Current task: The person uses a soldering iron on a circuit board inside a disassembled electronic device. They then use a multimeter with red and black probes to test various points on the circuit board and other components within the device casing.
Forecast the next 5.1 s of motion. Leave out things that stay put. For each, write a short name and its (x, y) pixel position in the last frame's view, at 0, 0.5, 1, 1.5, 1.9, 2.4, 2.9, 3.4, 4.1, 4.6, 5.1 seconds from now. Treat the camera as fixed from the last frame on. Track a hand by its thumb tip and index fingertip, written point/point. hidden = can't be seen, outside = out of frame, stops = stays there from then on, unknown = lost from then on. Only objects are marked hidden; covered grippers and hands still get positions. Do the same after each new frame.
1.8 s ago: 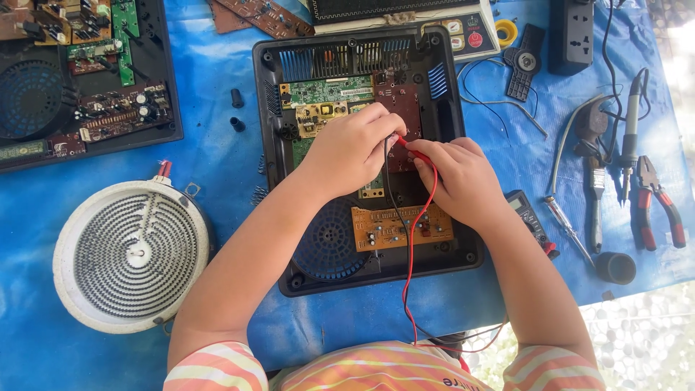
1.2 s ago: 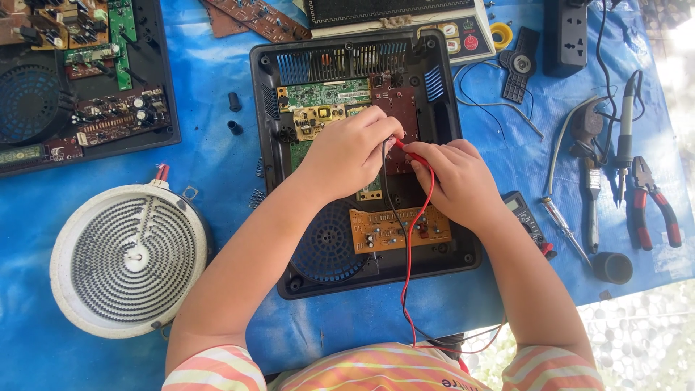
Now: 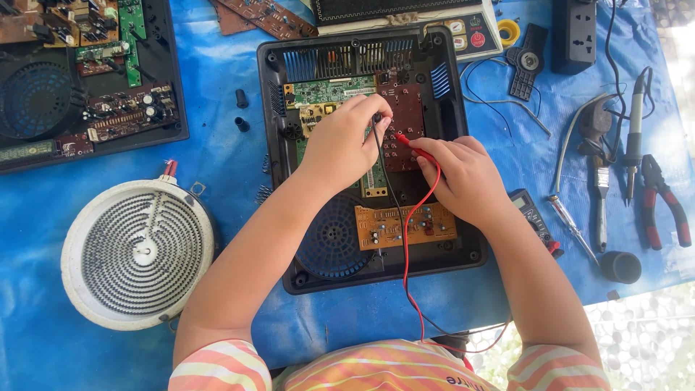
red multimeter probe: (409, 144) (411, 142) (417, 144) (479, 135) (434, 106) (423, 94) (421, 101) (419, 101) stops
black multimeter probe: (377, 117) (378, 115) (379, 119) (379, 122) (378, 125) (372, 118) (371, 137) (371, 121) (375, 122) (372, 122) (369, 133)
left hand: (380, 120)/(387, 123) (382, 120)/(388, 122) (389, 123)/(391, 120) (387, 130)/(389, 125) (379, 135)/(385, 125) (367, 130)/(383, 112) (364, 141)/(388, 123) (368, 130)/(383, 113) (372, 132)/(386, 118) stops
right hand: (420, 158)/(414, 145) (420, 159)/(414, 146) (426, 155)/(421, 141) (515, 121)/(486, 135) (456, 70)/(440, 99) (435, 79)/(428, 97) (430, 81)/(424, 98) (426, 83)/(423, 99) (423, 88)/(418, 98) stops

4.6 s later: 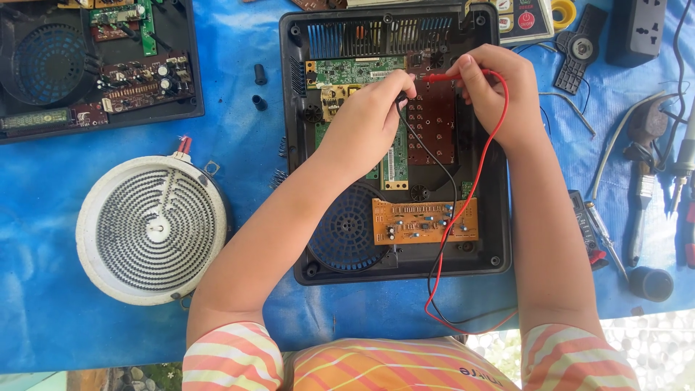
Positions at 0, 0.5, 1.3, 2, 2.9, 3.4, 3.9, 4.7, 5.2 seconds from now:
black multimeter probe: (401, 97) (396, 109) (392, 112) (389, 112) (387, 111) (403, 95) stops
left hand: (396, 110)/(410, 95) (394, 111)/(408, 103) (388, 117)/(413, 103) (387, 112)/(411, 101) (388, 113)/(412, 100) (400, 105)/(416, 88) (404, 101)/(420, 88) stops

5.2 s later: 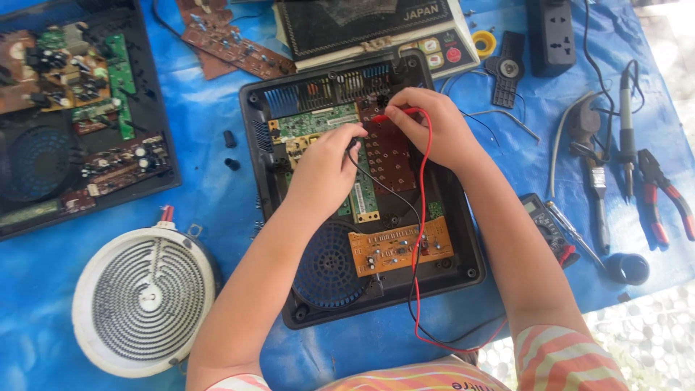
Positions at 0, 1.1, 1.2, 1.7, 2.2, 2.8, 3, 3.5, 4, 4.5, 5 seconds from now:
red multimeter probe: (386, 116) (426, 68) (424, 76) (413, 112) (408, 112) (412, 105) (414, 104) (416, 105) (412, 104) stops
black multimeter probe: (353, 141) (359, 145) (356, 136) (359, 133) (354, 137) (362, 137) (362, 133) stops
left hand: (354, 147)/(364, 135) (357, 143)/(371, 132) (357, 138)/(373, 128) (359, 140)/(384, 130) (348, 143)/(384, 129) (350, 139)/(387, 129) (356, 138)/(389, 126) stops
right hand: (390, 111)/(388, 115) (433, 80)/(419, 65) (434, 86)/(422, 70) (409, 110)/(407, 110) (409, 101)/(406, 110) (410, 99)/(409, 105) (412, 100)/(409, 105) (413, 98)/(408, 102) stops

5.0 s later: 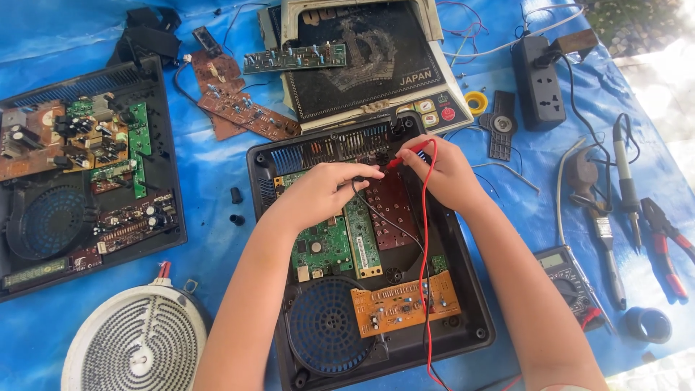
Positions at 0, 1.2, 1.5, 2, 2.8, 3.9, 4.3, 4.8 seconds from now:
left hand: (355, 186)/(383, 173) (355, 184)/(379, 173) (355, 184)/(380, 173) (352, 182)/(377, 172) (352, 181)/(373, 175) (354, 176)/(370, 174) (346, 185)/(366, 180) (345, 183)/(371, 181)

